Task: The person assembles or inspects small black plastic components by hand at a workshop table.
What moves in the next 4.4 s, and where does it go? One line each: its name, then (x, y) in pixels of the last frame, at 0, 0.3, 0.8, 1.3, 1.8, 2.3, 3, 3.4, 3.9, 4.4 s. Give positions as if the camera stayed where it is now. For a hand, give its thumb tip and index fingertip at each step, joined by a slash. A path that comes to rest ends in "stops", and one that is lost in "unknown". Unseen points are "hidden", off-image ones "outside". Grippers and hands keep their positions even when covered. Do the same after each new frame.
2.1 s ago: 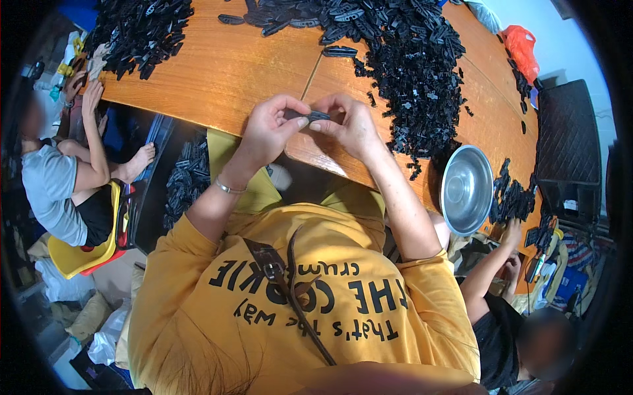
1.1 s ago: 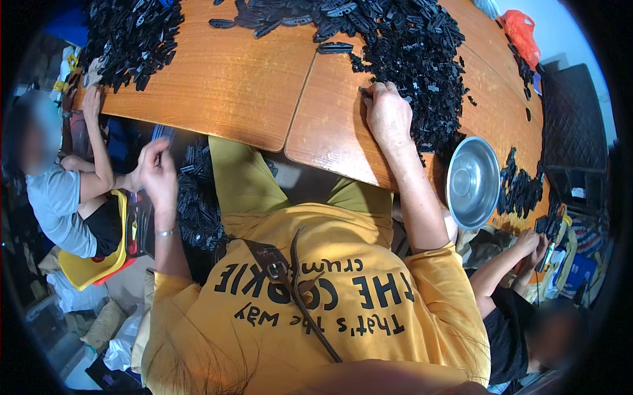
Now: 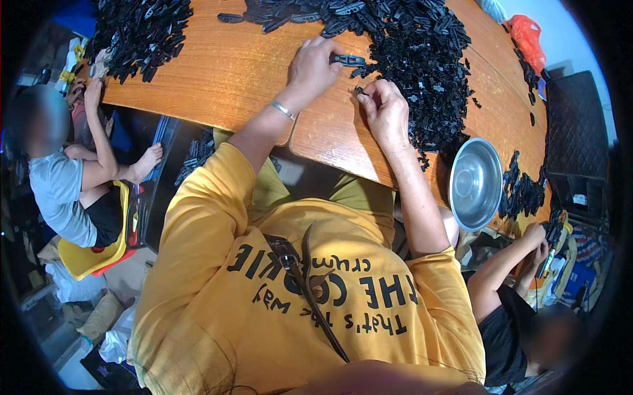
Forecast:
black plastic clip: (347, 60) (345, 64) (338, 68) (343, 81) (336, 77) (328, 79) hidden hidden hidden hidden
black plastic clip: hidden hidden hidden hidden hidden hidden hidden (335, 25) (333, 37) (351, 55)
small black plastic insert: (358, 91) (354, 75) (346, 76) (354, 77) (346, 75) hidden hidden hidden hidden hidden
small black plastic insert: hidden hidden hidden hidden hidden hidden hidden (357, 78) (353, 54) (353, 60)
left hand: (336, 60)/(336, 50) (340, 70)/(340, 57) (344, 76)/(347, 60) (334, 77)/(340, 70) (332, 82)/(338, 65) (336, 92)/(337, 70) (241, 95)/(241, 86) (338, 30)/(328, 21) (332, 46)/(326, 36) (333, 54)/(344, 47)
right hand: (364, 98)/(370, 94) (363, 81)/(368, 76) (360, 80)/(359, 75) (358, 76)/(362, 72) (350, 84)/(356, 80) (328, 100)/(340, 96) (364, 75)/(362, 69) (362, 83)/(365, 77) (356, 66)/(365, 63) (355, 65)/(365, 64)

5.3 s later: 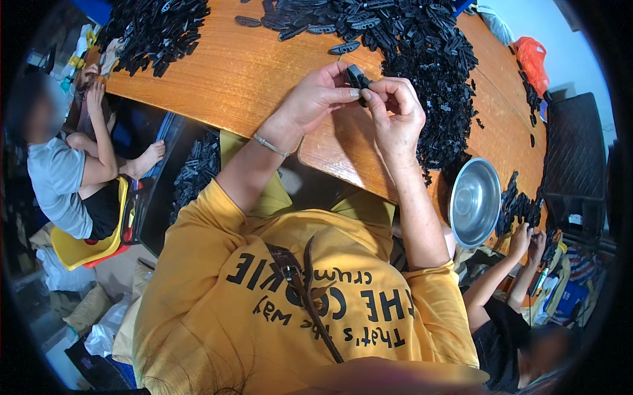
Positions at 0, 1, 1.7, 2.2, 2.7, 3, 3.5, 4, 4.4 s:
black plastic clip: (357, 78) (256, 115) hidden hidden hidden hidden hidden hidden hidden
black plastic clip: (344, 47) (344, 47) (350, 45) (355, 62) (357, 67) (349, 81) (342, 107) (242, 137) hidden
small black plastic insert: hidden hidden (360, 111) (369, 80) (369, 78) (359, 86) hidden hidden hidden
left hand: (359, 93)/(362, 73) (257, 127)/(262, 109) (347, 51)/(343, 42) (346, 62)/(351, 64) (345, 60)/(356, 65) (348, 61)/(357, 70) (344, 114)/(349, 103) (237, 140)/(241, 130) (275, 66)/(274, 57)
right hand: (365, 92)/(374, 91) (296, 130)/(310, 119) (364, 115)/(375, 110) (368, 90)/(377, 91) (373, 89)/(380, 86) (369, 91)/(370, 90) (348, 120)/(357, 108) (332, 114)/(337, 108) (374, 85)/(374, 82)

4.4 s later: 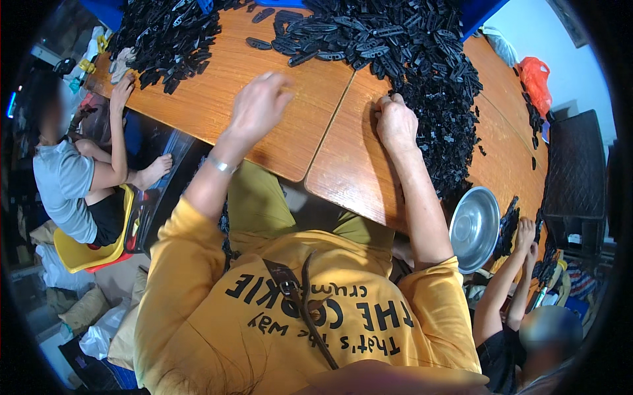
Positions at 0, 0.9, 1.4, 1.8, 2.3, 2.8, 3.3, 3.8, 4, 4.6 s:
black plastic clip: hidden hidden (303, 70) (316, 69) (314, 86) (339, 96) (334, 106) (323, 131) (259, 154) hidden
black plastic clip: hidden (317, 69) (320, 97) (320, 97) (320, 97) (320, 97) (320, 97) (320, 97) (320, 97) (333, 85)
small black plastic insert: hidden (344, 134) (338, 137) (339, 141) (341, 116) (352, 108) (344, 116) hidden hidden hidden
small black plastic insert: hidden hidden hidden hidden hidden hidden hidden (383, 121) (383, 121) (368, 125)
left hand: (287, 93)/(286, 84) (318, 55)/(306, 51) (303, 76)/(293, 69) (310, 78)/(299, 73) (309, 93)/(305, 82) (343, 107)/(345, 92) (340, 118)/(346, 101) (321, 142)/(328, 128) (258, 159)/(264, 149) (333, 90)/(321, 81)
right hand: (381, 114)/(381, 110) (343, 140)/(362, 138) (342, 142)/(351, 140) (343, 145)/(349, 142) (344, 123)/(352, 122) (355, 113)/(363, 111) (352, 120)/(355, 117) (320, 144)/(330, 132) (340, 137)/(345, 131) (368, 127)/(379, 124)

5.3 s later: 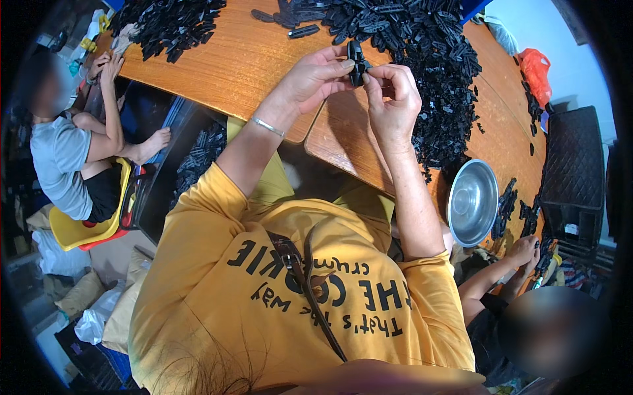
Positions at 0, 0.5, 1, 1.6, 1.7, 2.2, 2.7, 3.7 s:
black plastic clip: (355, 62) (354, 65) (338, 88) hidden hidden hidden hidden hidden
black plastic clip: (304, 32) (304, 32) (304, 32) (304, 32) (304, 32) (311, 29) (312, 40) (311, 54)
left hand: (349, 62)/(358, 54) (355, 72)/(359, 54) (329, 94)/(333, 86) (225, 118)/(226, 105) (248, 99)/(249, 87) (307, 34)/(305, 23) (308, 43)/(305, 35) (307, 53)/(311, 51)
right hand: (368, 76)/(375, 74) (362, 78)/(369, 75) (319, 111)/(334, 109) (397, 147)/(414, 131) (390, 130)/(404, 114) (324, 224)/(311, 201) (326, 227)/(321, 208) (354, 81)/(353, 77)

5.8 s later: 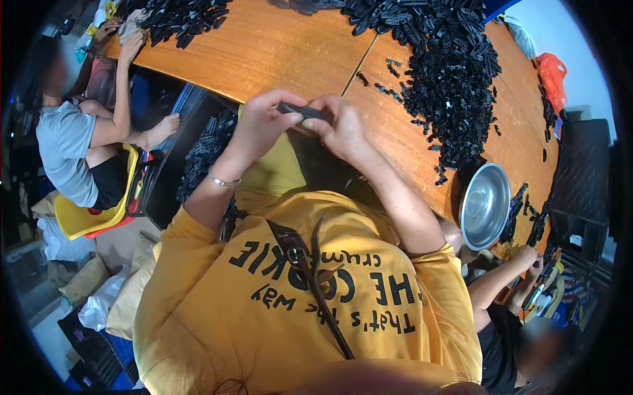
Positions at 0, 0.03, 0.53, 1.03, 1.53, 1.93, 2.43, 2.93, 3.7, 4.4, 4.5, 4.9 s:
black plastic clip: (277, 3) (277, 3) (277, 3) (288, 14) (348, 47) (344, 48) (229, 116) hidden hidden hidden hidden hidden
black plastic clip: hidden hidden hidden hidden (295, 5) (295, 5) (298, 9) (300, 11) (338, 40) (340, 52) (327, 63) hidden
small black plastic insert: (362, 79) (362, 79) (359, 76) (339, 72) (357, 43) hidden hidden hidden hidden hidden hidden hidden
small black plastic insert: hidden hidden hidden hidden hidden hidden hidden (372, 95) (353, 45) hidden hidden hidden
left hand: (298, 117)/(301, 105) (290, 119)/(293, 107) (267, 21)/(272, 8) (286, 20)/(284, 20) (342, 49)/(352, 29) (352, 64)/(356, 39) (234, 125)/(238, 109) (294, 13)/(297, 1) (325, 32)/(335, 31) (346, 65)/(349, 43) (333, 77)/(339, 57) (222, 124)/(228, 109)
right hand: (305, 124)/(313, 115) (298, 126)/(306, 118) (363, 88)/(368, 82) (343, 78)/(353, 75) (359, 53)/(370, 52) (346, 71)/(360, 68) (339, 98)/(350, 92) (375, 99)/(383, 91) (358, 54)/(364, 51) (337, 76)/(354, 67) (321, 92)/(340, 82) (365, 70)/(374, 67)

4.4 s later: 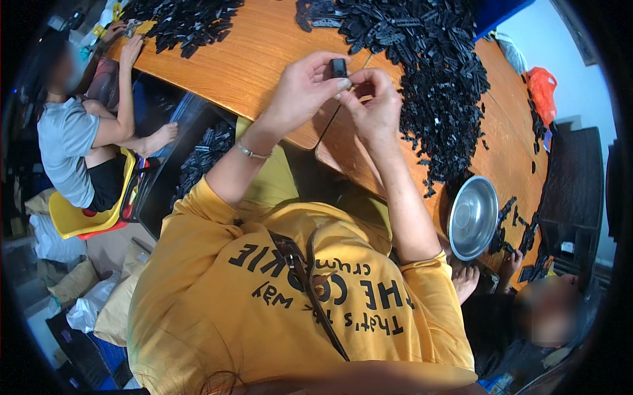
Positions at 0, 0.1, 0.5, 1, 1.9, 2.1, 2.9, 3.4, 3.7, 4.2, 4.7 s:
black plastic clip: (338, 69) (326, 79) hidden hidden hidden hidden hidden hidden hidden hidden hidden
black plastic clip: (303, 22) (303, 22) (303, 22) (299, 22) (332, 49) (338, 55) (336, 57) (313, 74) (227, 115) hidden hidden
black plastic clip: hidden hidden hidden hidden hidden hidden hidden (326, 22) (326, 22) (329, 21) (322, 39)
small black plastic insert: hidden hidden hidden (369, 85) (351, 55) (350, 54) (344, 64) hidden hidden hidden hidden
small black plastic insert: hidden hidden hidden hidden hidden hidden hidden (387, 77) (382, 77) (374, 77) (347, 80)
left hand: (343, 81)/(347, 60) (331, 92)/(337, 73) (224, 132)/(230, 118) (293, 27)/(299, 19) (327, 49)/(336, 37) (334, 55)/(342, 41) (334, 62)/(337, 45) (310, 85)/(315, 70) (233, 122)/(238, 106) (325, 24)/(321, 19) (316, 41)/(313, 33)
right hand: (334, 91)/(350, 83) (318, 106)/(337, 98) (360, 86)/(369, 84) (373, 89)/(379, 86) (352, 63)/(359, 60) (352, 62)/(360, 60) (344, 71)/(352, 71) (299, 100)/(320, 98) (361, 88)/(369, 86) (381, 83)/(381, 80) (353, 89)/(358, 86)

